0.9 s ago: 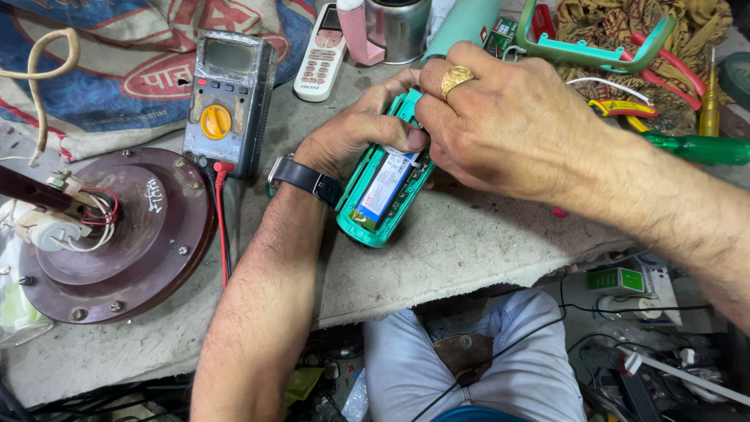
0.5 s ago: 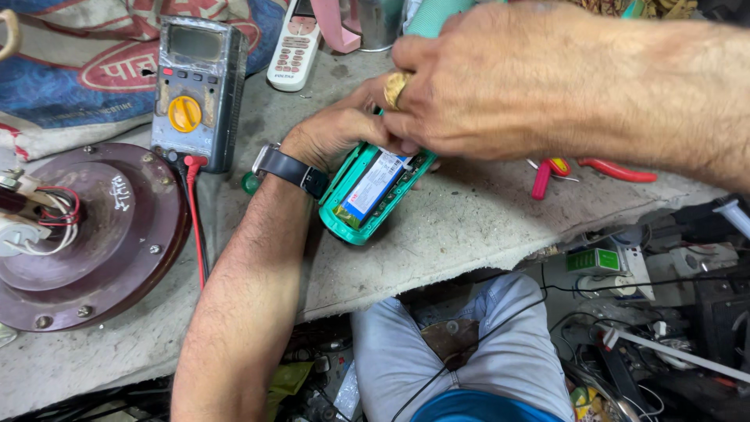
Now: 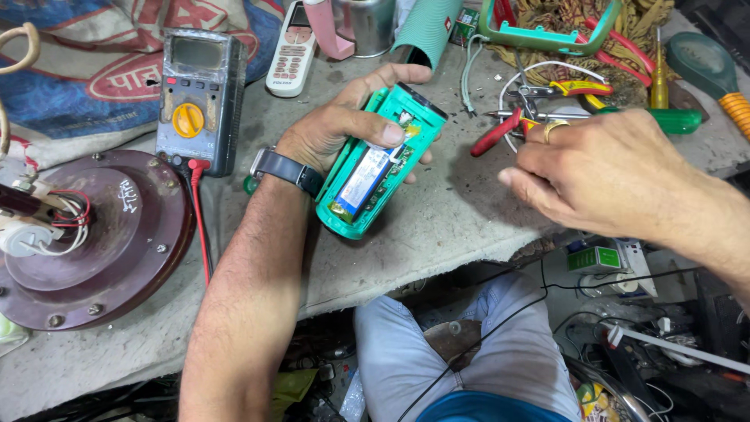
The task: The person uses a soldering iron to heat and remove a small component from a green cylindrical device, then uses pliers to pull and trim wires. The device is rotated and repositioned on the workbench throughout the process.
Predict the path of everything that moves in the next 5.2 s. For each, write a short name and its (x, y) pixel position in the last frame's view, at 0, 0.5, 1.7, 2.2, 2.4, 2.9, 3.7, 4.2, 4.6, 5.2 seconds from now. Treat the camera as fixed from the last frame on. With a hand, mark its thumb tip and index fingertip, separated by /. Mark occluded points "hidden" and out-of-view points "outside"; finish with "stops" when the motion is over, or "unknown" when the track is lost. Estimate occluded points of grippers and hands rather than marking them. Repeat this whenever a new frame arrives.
green cylindrical device with exposed battery: (381, 161) (412, 164) (433, 163) (434, 164) (434, 163) (434, 163) (435, 166) (416, 165) (389, 178) (403, 190)
left hand: (394, 139)/(427, 75) (458, 157)/(418, 39) (471, 156)/(450, 79) (468, 153)/(445, 79) (469, 155)/(444, 78) (470, 167)/(448, 79) (472, 170)/(447, 78) (447, 157)/(440, 80) (425, 176)/(458, 118) (442, 196)/(456, 121)
right hand: (515, 180)/(551, 173) (484, 162)/(480, 149) (491, 156)/(490, 143) (487, 155)/(486, 142) (483, 156)/(487, 144) (494, 157)/(488, 147) (514, 143)/(498, 142) (583, 158)/(602, 138) (688, 227)/(679, 227) outside/(724, 235)

